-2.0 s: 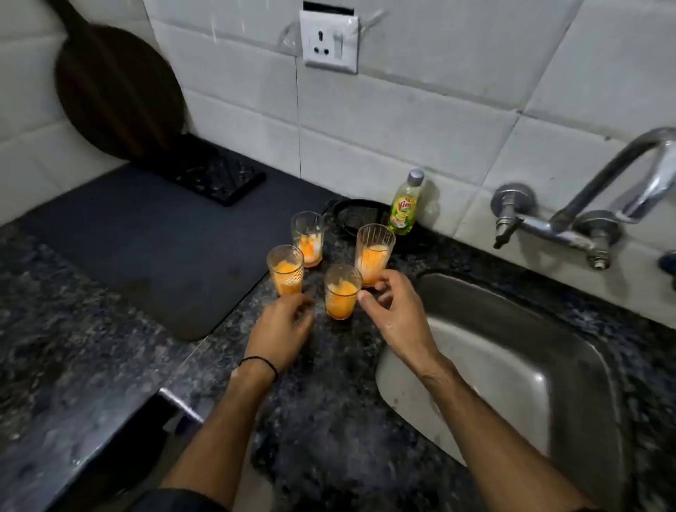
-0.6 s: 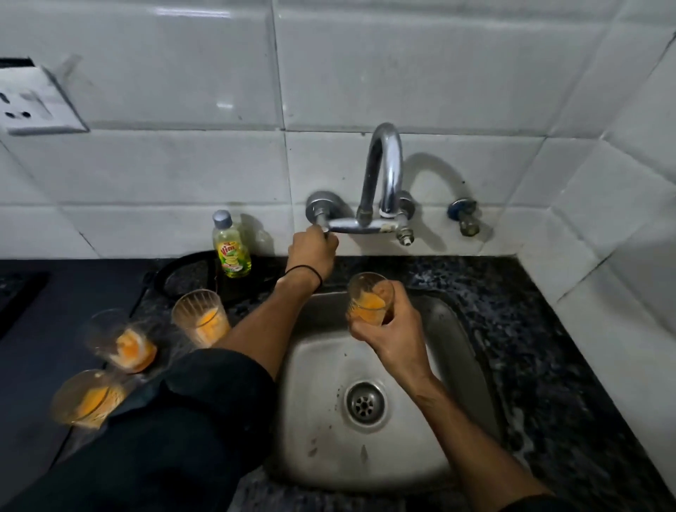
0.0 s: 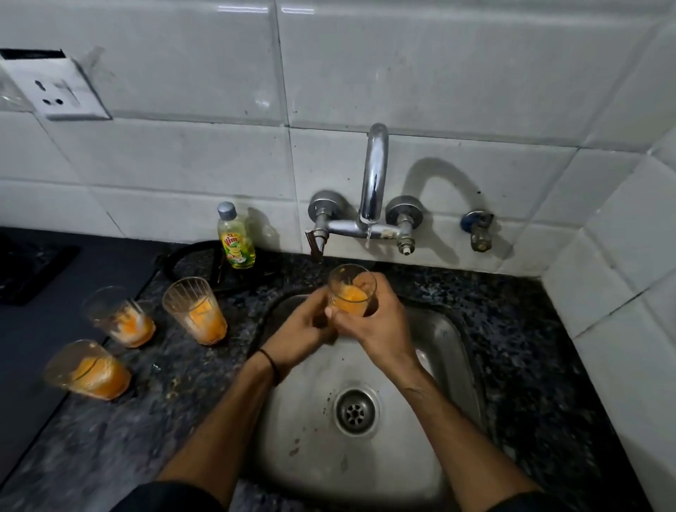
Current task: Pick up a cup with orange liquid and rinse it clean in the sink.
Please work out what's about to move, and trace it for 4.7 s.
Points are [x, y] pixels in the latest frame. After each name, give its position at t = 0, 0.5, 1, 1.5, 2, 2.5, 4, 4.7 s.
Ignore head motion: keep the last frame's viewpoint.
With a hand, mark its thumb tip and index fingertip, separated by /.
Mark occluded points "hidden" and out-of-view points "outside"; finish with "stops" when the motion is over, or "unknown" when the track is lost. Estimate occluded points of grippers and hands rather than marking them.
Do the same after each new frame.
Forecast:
clear patterned drinking glass: [351, 292] [340, 300] [343, 287] [349, 297] [354, 306] [347, 310] [339, 311] [345, 333]
left hand: [340, 337]/[348, 293] [361, 312]/[347, 302] [365, 316]/[356, 295] [362, 309]/[354, 288] [363, 326]/[356, 296] [363, 345]/[365, 323] [367, 338]/[363, 323] [376, 340]/[373, 321]
right hand: [328, 312]/[349, 287] [327, 292]/[348, 290] [337, 293]/[334, 301] [325, 276]/[336, 304] [340, 280]/[338, 302] [333, 288]/[341, 312] [342, 252]/[343, 287] [335, 274]/[346, 303]

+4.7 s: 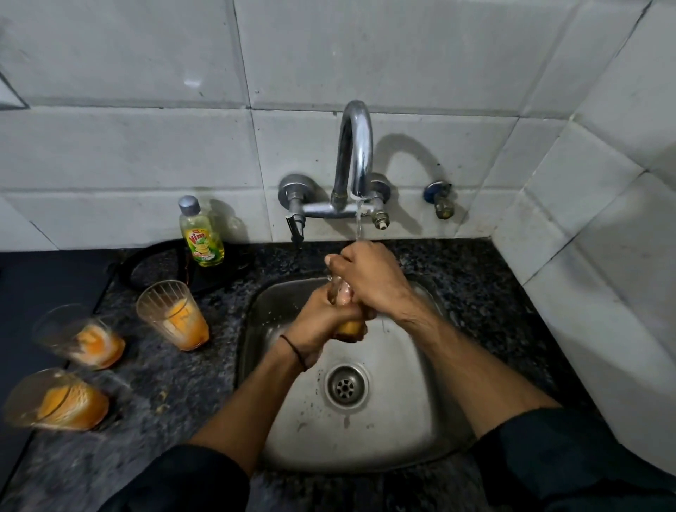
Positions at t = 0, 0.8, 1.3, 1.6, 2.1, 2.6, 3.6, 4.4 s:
clear patterned drinking glass: [346, 309] [342, 282] [333, 328] [346, 296] [341, 297] [346, 287] [337, 295] [339, 277]
left hand: [375, 311]/[367, 295] [359, 297]/[350, 263] [346, 344]/[356, 327] [362, 317]/[348, 283] [352, 324]/[354, 306] [355, 306]/[343, 284] [351, 324]/[344, 304] [329, 265]/[330, 251]
right hand: [325, 256]/[340, 282] [358, 258]/[341, 272] [326, 302]/[343, 320] [331, 276]/[338, 294] [334, 298]/[346, 314] [329, 269]/[334, 292] [330, 304]/[328, 311] [340, 266]/[315, 259]

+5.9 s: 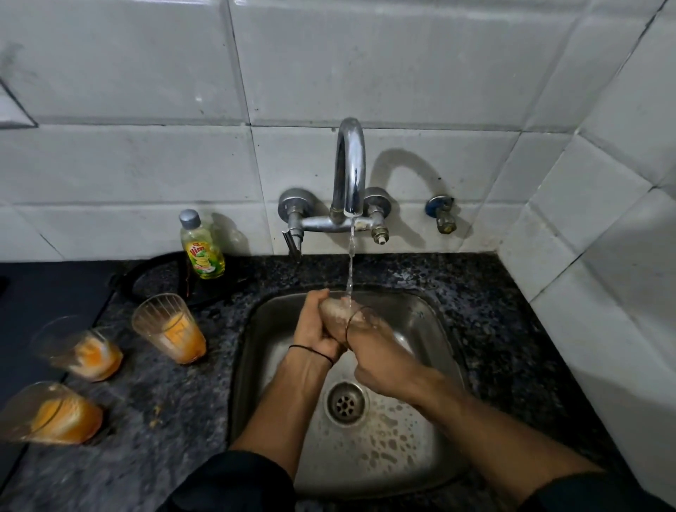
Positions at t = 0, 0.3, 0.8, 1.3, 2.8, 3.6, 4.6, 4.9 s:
clear patterned drinking glass: [342, 319] [340, 323] [345, 322] [344, 319] [335, 311] [335, 315] [333, 345] [334, 331]
left hand: [334, 290]/[350, 303] [334, 290]/[347, 304] [342, 297]/[360, 309] [339, 292]/[352, 302] [330, 288]/[338, 296] [340, 337]/[336, 303] [360, 347]/[355, 329] [361, 344]/[342, 312]
right hand: [358, 354]/[324, 322] [342, 374]/[304, 322] [357, 350]/[354, 351] [342, 352]/[332, 345] [332, 324]/[314, 318] [356, 287]/[345, 301] [324, 288]/[328, 318] [326, 290]/[333, 315]

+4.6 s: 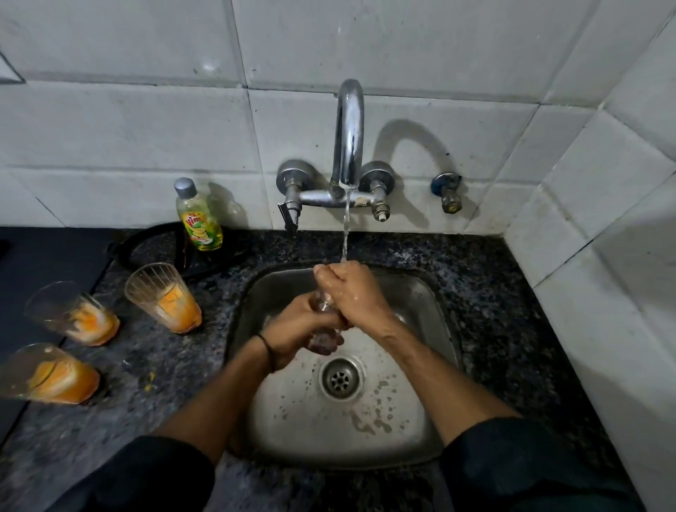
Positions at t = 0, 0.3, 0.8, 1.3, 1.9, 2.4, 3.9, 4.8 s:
clear patterned drinking glass: [325, 321] [327, 307] [327, 316] [331, 296] [337, 306] [328, 278] [325, 269] [344, 264]
left hand: [352, 324]/[349, 306] [354, 321]/[336, 289] [352, 323]/[351, 313] [344, 319]/[332, 292] [366, 311]/[359, 297] [344, 311]/[339, 279] [332, 283]/[331, 254] [348, 287]/[342, 248]
right hand: [319, 263]/[321, 294] [321, 265]/[327, 291] [323, 260]/[335, 288] [323, 256]/[333, 286] [325, 246]/[340, 272] [338, 299]/[319, 291] [329, 305]/[298, 293] [343, 284]/[335, 282]

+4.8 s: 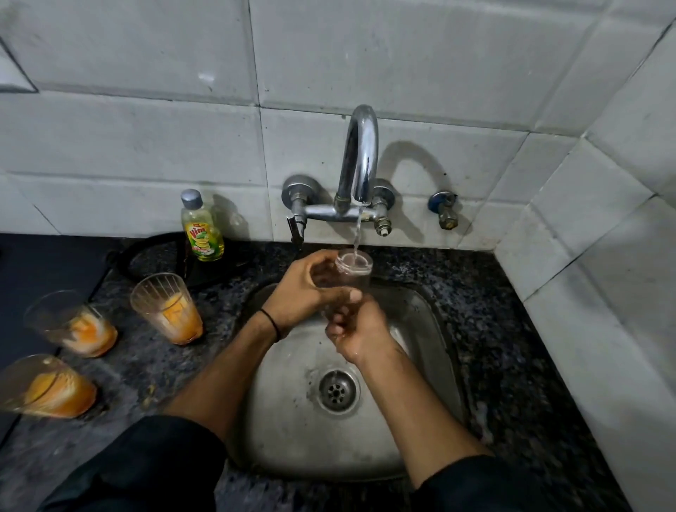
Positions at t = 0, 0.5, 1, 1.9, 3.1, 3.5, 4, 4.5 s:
clear patterned drinking glass: [350, 277] [330, 299] [343, 289] [333, 286] [340, 289] [337, 279] [334, 297] [352, 293]
left hand: [354, 299]/[348, 261] [329, 340]/[331, 314] [364, 304]/[353, 282] [348, 302]/[336, 281] [349, 305]/[341, 279] [351, 307]/[339, 272] [358, 289]/[339, 272] [362, 253]/[367, 266]
right hand: [347, 296]/[340, 294] [325, 295]/[321, 306] [345, 293]/[337, 304] [338, 306]/[328, 309] [325, 267]/[324, 287] [373, 255]/[346, 275] [352, 297]/[343, 293] [327, 308]/[352, 261]

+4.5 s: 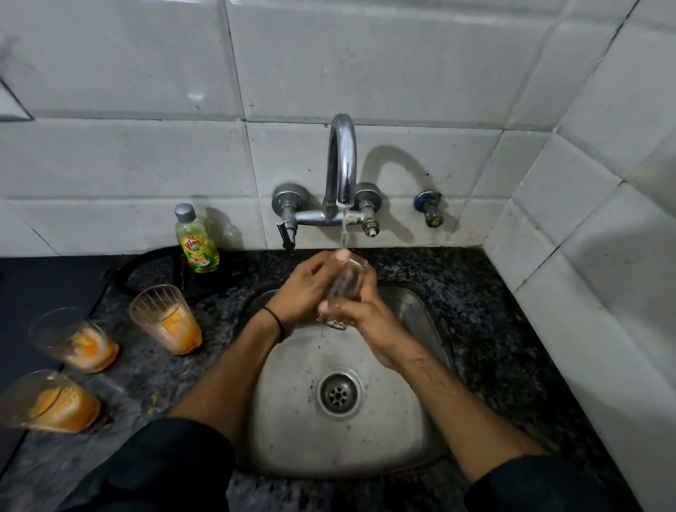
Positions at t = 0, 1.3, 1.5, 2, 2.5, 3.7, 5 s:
clear patterned drinking glass: [343, 292] [347, 314] [352, 315] [341, 296] [336, 288] [339, 318] outside
tap handle with dark lever: [286, 234] [286, 234] [286, 234] [284, 228] [287, 218] [300, 245] hidden
left hand: [349, 253]/[356, 266] [329, 267]/[339, 291] [349, 269]/[355, 291] [296, 227]/[280, 228] [286, 218]/[287, 198] [360, 326]/[341, 295] outside
right hand: [320, 308]/[342, 262] [323, 304]/[343, 284] [329, 305]/[345, 279] [319, 299]/[352, 300] [312, 289]/[349, 289] [363, 339]/[361, 312] outside

